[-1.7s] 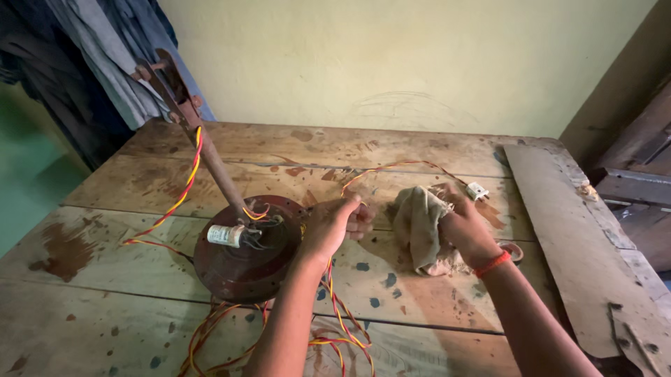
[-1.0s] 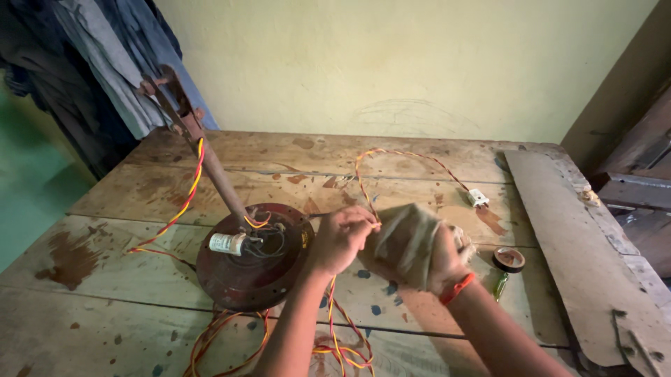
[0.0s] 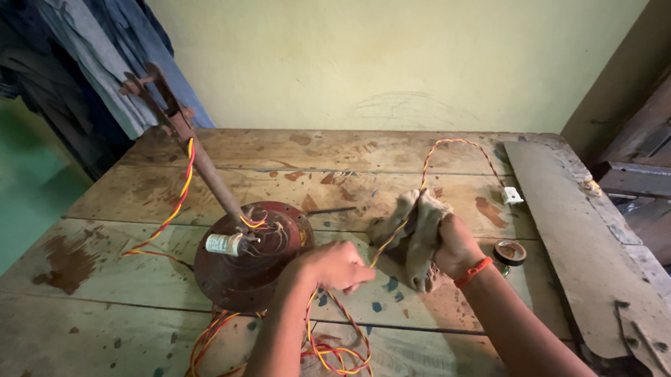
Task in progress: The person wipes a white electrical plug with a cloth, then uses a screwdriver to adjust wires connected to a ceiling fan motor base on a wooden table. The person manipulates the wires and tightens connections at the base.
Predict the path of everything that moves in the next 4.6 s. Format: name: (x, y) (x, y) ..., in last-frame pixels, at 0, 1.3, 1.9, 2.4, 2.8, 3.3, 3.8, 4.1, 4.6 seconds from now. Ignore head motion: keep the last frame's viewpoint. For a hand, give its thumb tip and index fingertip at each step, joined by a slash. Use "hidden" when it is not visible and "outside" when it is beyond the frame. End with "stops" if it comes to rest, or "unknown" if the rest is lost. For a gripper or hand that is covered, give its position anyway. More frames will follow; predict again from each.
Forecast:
beige cleaning cloth: (419, 232) (428, 232) (406, 233) (446, 228) (418, 238) (434, 235) (442, 230) (435, 226) (410, 232)
white electrical plug: (512, 196) (511, 197) (497, 201) (511, 205) (466, 205) (483, 210) (484, 189) (468, 182) (427, 192)
red and yellow twisted cord: (312, 319) (345, 323) (340, 328) (324, 333) (322, 336) (315, 336) (307, 332) (322, 327) (352, 314)
left hand: (368, 278)/(350, 291) (390, 278)/(402, 256) (394, 240)/(389, 258) (387, 270)/(371, 288) (393, 238)/(390, 254) (373, 238)/(362, 268) (357, 259)/(349, 282) (371, 236)/(377, 231) (384, 216)/(383, 216)
right hand: (433, 206)/(417, 199) (444, 203)/(428, 193) (406, 225)/(390, 214) (473, 188)/(462, 182) (430, 210)/(414, 202) (452, 201)/(439, 193) (468, 197)/(453, 187) (448, 206)/(440, 194) (419, 221)/(404, 211)

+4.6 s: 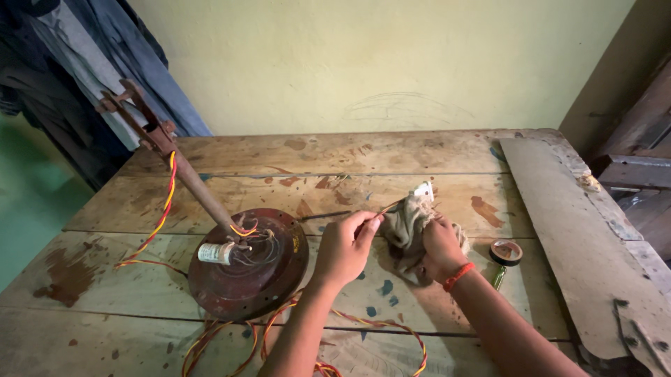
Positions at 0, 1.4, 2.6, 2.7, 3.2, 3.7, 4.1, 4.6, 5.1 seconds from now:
white electrical plug: (424, 193) (418, 202) (424, 210) (424, 211) (421, 214) (395, 217) (378, 217) (371, 212) (376, 215)
red and yellow twisted cord: (351, 317) (352, 318) (357, 316) (357, 316) (357, 312) (358, 308) stops
left hand: (379, 218)/(379, 219) (389, 237)/(392, 235) (400, 249)/(400, 249) (400, 249)/(399, 250) (405, 253)/(400, 252) (388, 229)/(385, 229) (375, 217)/(374, 214) (367, 213)/(366, 210) (374, 220)/(370, 222)
right hand: (417, 222)/(402, 212) (437, 211)/(417, 201) (439, 193)/(422, 205) (444, 194)/(419, 208) (436, 200)/(405, 192) (414, 209)/(384, 206) (415, 212)/(383, 204) (413, 214)/(402, 212) (401, 218)/(389, 217)

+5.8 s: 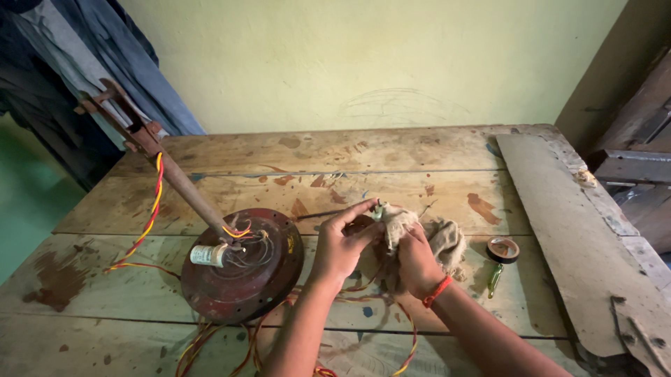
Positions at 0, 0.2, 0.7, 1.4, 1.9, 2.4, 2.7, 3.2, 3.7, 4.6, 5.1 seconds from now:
white electrical plug: (377, 212) (387, 216) (392, 218) (392, 218) (389, 218) (382, 210) stops
red and yellow twisted cord: (351, 299) (354, 297) (357, 295) (358, 295) (364, 294) (359, 296) stops
left hand: (382, 226)/(379, 200) (391, 230)/(386, 206) (391, 232)/(388, 212) (387, 228)/(388, 206) (396, 233)/(382, 192) (376, 216)/(373, 193) (378, 217)/(375, 195) (378, 219)/(378, 208) (374, 216)/(378, 212) (370, 213)/(378, 216) (377, 214)/(383, 218)
right hand: (395, 231)/(387, 209) (404, 226)/(393, 211) (407, 218)/(390, 215) (406, 219)/(387, 216) (401, 213)/(379, 207) (424, 202)/(394, 205) (413, 207)/(390, 198) (404, 223)/(391, 201) (402, 226)/(391, 209) (401, 221)/(391, 210) (406, 225)/(396, 215)

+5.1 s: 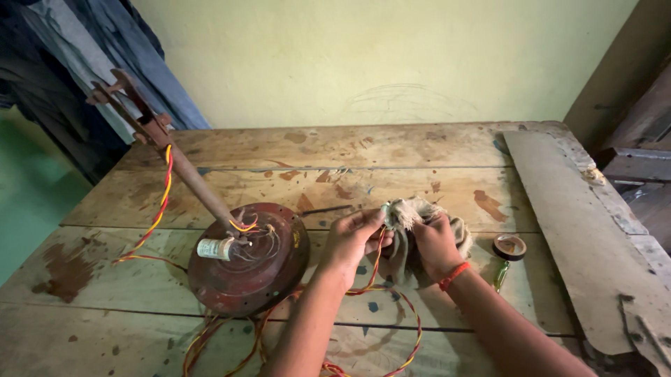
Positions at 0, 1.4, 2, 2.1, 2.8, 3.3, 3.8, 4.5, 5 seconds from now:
beige cleaning cloth: (409, 223) (425, 241) (429, 244) (430, 240) (417, 242) (451, 209) (469, 221) stops
white electrical plug: (386, 214) (339, 186) (359, 191) (366, 193) (379, 201) (386, 203) (363, 241) (330, 281) (334, 303)
red and yellow twisted cord: (360, 292) (268, 322) (268, 326) (270, 325) (278, 331) (256, 346) outside outside outside
left hand: (381, 212)/(387, 217) (338, 196)/(338, 183) (360, 203)/(356, 189) (367, 205)/(361, 189) (377, 214)/(373, 199) (386, 216)/(381, 203) (393, 234)/(394, 219) outside/(239, 376) outside/(179, 342)
right hand: (410, 224)/(399, 214) (379, 268)/(368, 255) (385, 235)/(378, 240) (399, 230)/(385, 230) (414, 252)/(423, 245) (452, 222)/(452, 214) outside/(302, 298) outside/(289, 330) outside/(294, 320)

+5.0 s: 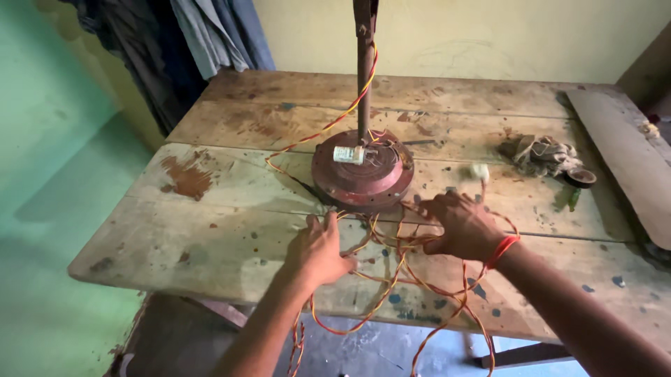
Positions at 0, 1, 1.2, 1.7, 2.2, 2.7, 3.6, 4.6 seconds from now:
white electrical plug: (480, 172) (429, 244) (370, 217) (242, 158) (241, 108) (226, 108) stops
red and yellow twisted cord: (383, 267) (324, 216) (304, 198) (223, 88) (242, 48) (308, 114) (233, 127) (204, 147)
left hand: (353, 265)/(329, 212) (351, 223)/(337, 194) (334, 208)/(316, 168) (241, 85)/(212, 60) (254, 40)/(243, 19) (315, 148)/(321, 102) (347, 38)/(341, 33) (353, 28)/(349, 27)
right hand: (424, 249)/(418, 205) (324, 213)/(322, 196) (308, 177)/(302, 171) (321, 167)/(308, 148) (368, 112)/(366, 95) (366, 110)/(361, 103) (363, 59)/(359, 51) (360, 99)/(379, 83)

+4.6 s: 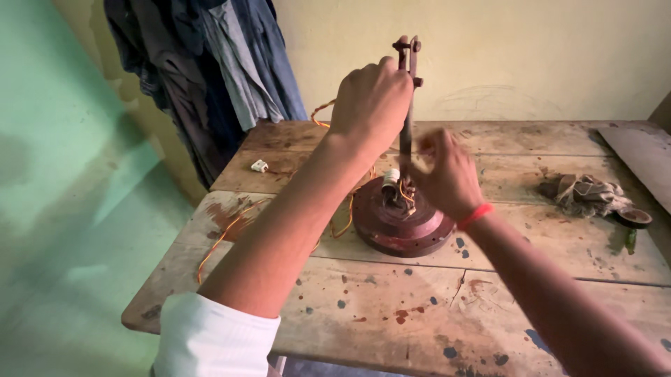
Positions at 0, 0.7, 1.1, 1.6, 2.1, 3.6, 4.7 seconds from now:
red and yellow twisted cord: (246, 215) (256, 211) (268, 209) (281, 202) (270, 209) (272, 201) (291, 195)
left hand: (390, 91)/(386, 90) (395, 98)/(392, 92) (395, 98)/(396, 87) (406, 92)/(405, 73) (395, 105)/(389, 97) (399, 106)/(407, 93) (418, 105)/(408, 86)
right hand: (397, 156)/(415, 140) (404, 184)/(408, 184) (411, 190)/(413, 189) (415, 195)/(421, 196) (389, 184)/(407, 181) (414, 187)/(415, 188) (419, 205)/(423, 195)

